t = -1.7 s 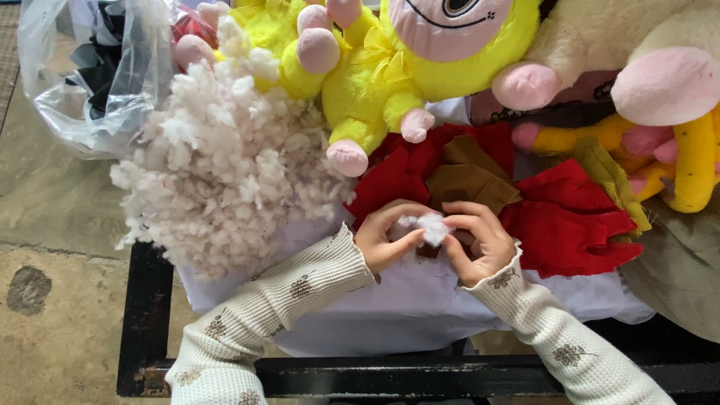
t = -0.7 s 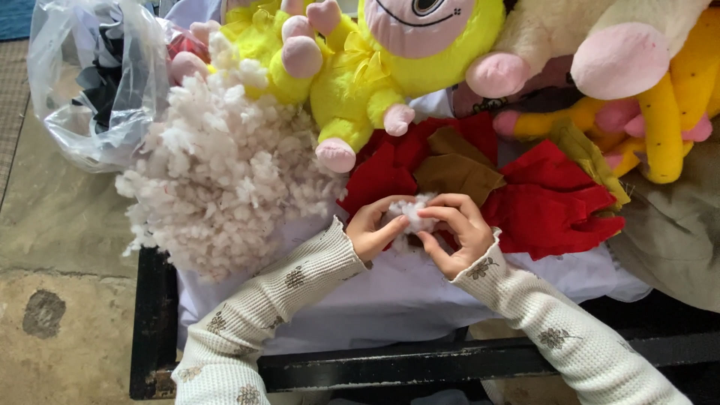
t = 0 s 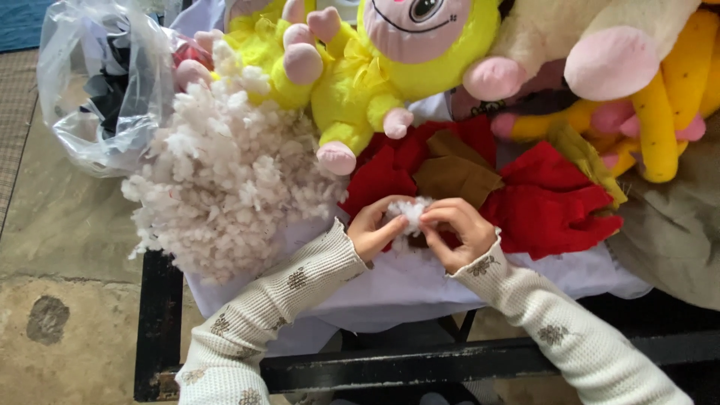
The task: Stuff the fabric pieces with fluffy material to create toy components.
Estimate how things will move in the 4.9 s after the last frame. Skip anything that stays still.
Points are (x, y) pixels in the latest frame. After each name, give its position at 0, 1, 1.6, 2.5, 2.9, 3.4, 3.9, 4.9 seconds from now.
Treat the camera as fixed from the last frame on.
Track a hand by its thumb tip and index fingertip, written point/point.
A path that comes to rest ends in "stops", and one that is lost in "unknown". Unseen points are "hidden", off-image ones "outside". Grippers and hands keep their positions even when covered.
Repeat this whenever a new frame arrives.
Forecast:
small tuft of white stuffing: (409, 214) (410, 214) (407, 224) (416, 221) (414, 230) (410, 234) (421, 228) (417, 235)
left hand: (406, 218)/(416, 200) (408, 218)/(418, 201) (413, 231)/(415, 218) (412, 235)/(414, 219) (417, 238)/(419, 226) (418, 242)/(420, 227) (414, 234)/(419, 225) (421, 243)/(427, 218)
right hand: (423, 225)/(422, 219) (422, 226)/(420, 222) (420, 234)/(415, 221) (443, 217)/(442, 211) (435, 225)/(432, 216) (428, 237)/(426, 223) (458, 209)/(450, 204) (430, 244)/(428, 213)

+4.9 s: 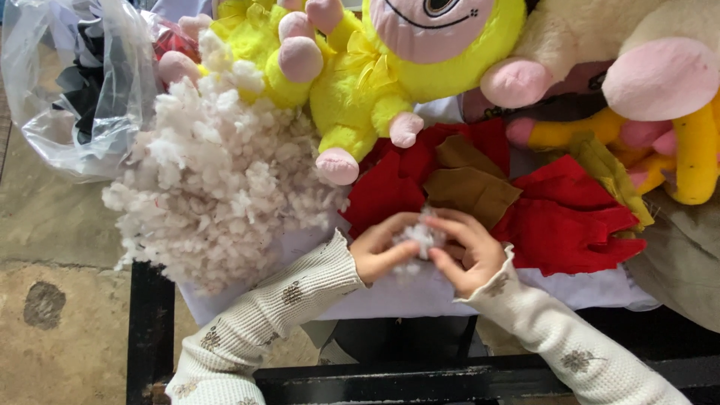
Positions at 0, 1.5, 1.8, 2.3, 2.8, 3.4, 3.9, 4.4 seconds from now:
left hand: (422, 249)/(428, 221) (405, 249)/(411, 232) (419, 267)/(425, 227) (423, 271)/(425, 237) (416, 257)/(409, 209) (416, 273)/(423, 215) (415, 245)/(411, 228) (409, 245)/(421, 225)
right hand: (431, 250)/(430, 217) (425, 258)/(429, 249) (420, 273)/(430, 247) (424, 267)/(437, 248) (426, 253)/(429, 234) (428, 257)/(424, 249) (450, 225)/(451, 222) (423, 249)/(435, 223)

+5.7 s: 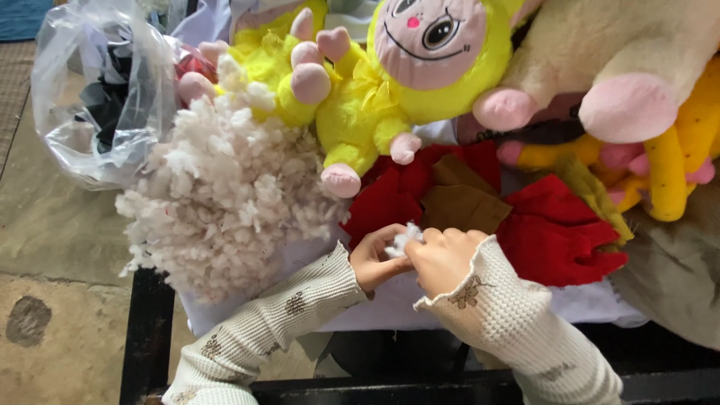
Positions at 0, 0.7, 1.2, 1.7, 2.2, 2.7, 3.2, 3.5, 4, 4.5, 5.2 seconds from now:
small tuft of white stuffing: (405, 240) (394, 253) (377, 275) (393, 251) (384, 281) (415, 260) (391, 259) (381, 247) (395, 281) (418, 222) (473, 205)
left hand: (418, 261)/(419, 244) (393, 258)/(408, 252) (400, 276)/(399, 263) (386, 262)/(400, 261) (388, 261)/(413, 250) (403, 264)/(406, 261) (391, 242)/(400, 250) (395, 257)/(397, 228) (394, 278)/(404, 256) (379, 230)/(386, 213) (396, 217)/(410, 201)
right hand: (416, 308)/(424, 265) (405, 269)/(406, 246) (402, 276)/(387, 258) (379, 275)/(358, 248) (395, 308)/(384, 264) (438, 247)/(422, 239) (411, 287)/(375, 239) (391, 258)/(388, 240) (400, 266)/(395, 265) (463, 207)/(454, 200) (477, 204)/(471, 199)

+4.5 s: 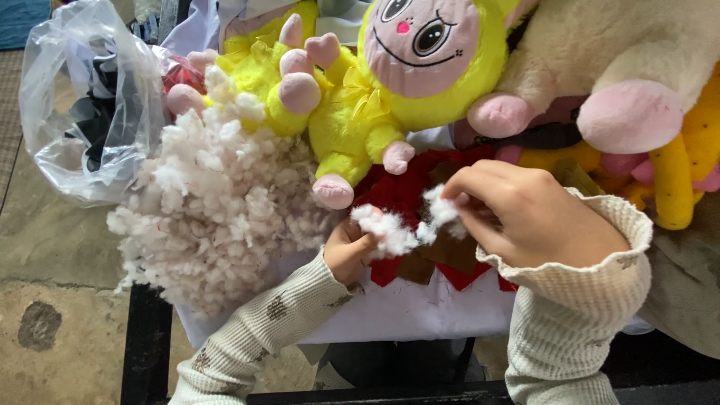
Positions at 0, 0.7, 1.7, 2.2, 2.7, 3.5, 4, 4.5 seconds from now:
small tuft of white stuffing: (414, 225) (467, 209) (469, 209) hidden hidden hidden hidden (435, 202)
brown fabric piece: (443, 220) (443, 220) (428, 202) (427, 236) (443, 213) (453, 210) (436, 200) (419, 187)
left hand: (376, 233)/(383, 215) (393, 220)/(406, 203) (393, 195)/(411, 186) (426, 243)/(432, 227) (425, 244)/(418, 239) (424, 234)/(416, 231) (408, 222)/(403, 215) (406, 201)/(396, 202)
right hand: (457, 211)/(448, 204) (470, 209)/(464, 203) (456, 226)/(458, 211) (438, 231)/(447, 233) (452, 241)/(497, 247) (452, 303)/(425, 336) (451, 240)/(442, 275) (418, 203)/(433, 187)

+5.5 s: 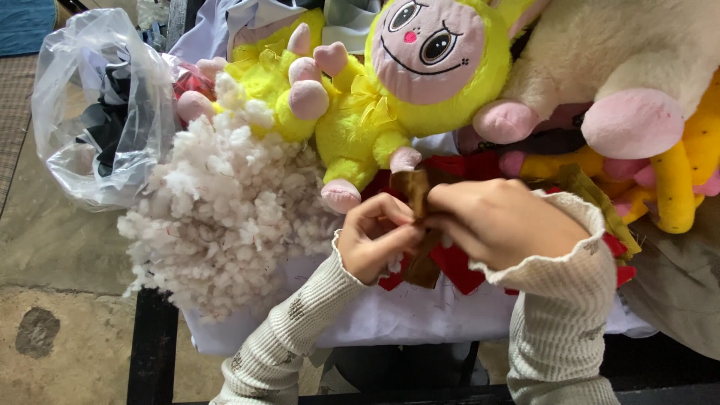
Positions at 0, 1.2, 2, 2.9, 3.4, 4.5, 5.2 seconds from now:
small tuft of white stuffing: hidden (390, 216) (413, 214) (413, 221) (387, 207) (383, 190) (393, 211)
brown fabric piece: (416, 197) (386, 180) (378, 190) (371, 190) (366, 171) (353, 157) (348, 173)
left hand: (418, 231)/(405, 230) (396, 219)/(384, 193) (392, 224)/(394, 228) (397, 227)/(399, 228) (379, 208)/(372, 199) (362, 192)/(357, 190) (374, 209)/(375, 214)
right hand: (441, 226)/(435, 224) (408, 232)/(414, 212) (434, 209)/(429, 199) (425, 223)/(420, 191) (393, 237)/(391, 217) (402, 210)/(388, 165) (409, 194)/(382, 156)

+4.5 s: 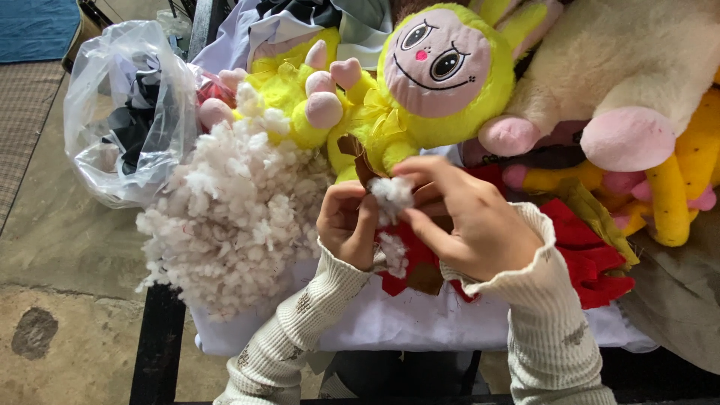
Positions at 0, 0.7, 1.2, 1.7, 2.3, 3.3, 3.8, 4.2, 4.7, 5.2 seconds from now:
small tuft of white stuffing: (391, 196) (400, 216) (391, 212) hidden hidden hidden hidden hidden hidden hidden
brown fabric piece: (362, 165) (358, 179) (354, 184) (361, 198) (383, 207) (381, 206) (405, 204) (401, 211) (425, 269) (410, 241)
left hand: (370, 198)/(366, 196) (381, 215)/(383, 219) (386, 222)/(379, 225) (401, 231)/(390, 232) (412, 238)/(409, 243) (408, 241)/(403, 240) (410, 222)/(386, 178) (418, 227)/(403, 206) (454, 278)/(450, 264) (431, 245)/(426, 236)
right hand: (409, 215)/(396, 172) (416, 201)/(392, 164) (399, 194)/(392, 191) (408, 218)/(409, 209) (389, 184)/(407, 197) (399, 209)/(399, 198) (457, 218)/(425, 200) (446, 206)/(470, 221) (426, 208)/(447, 206) (418, 153)/(403, 166)

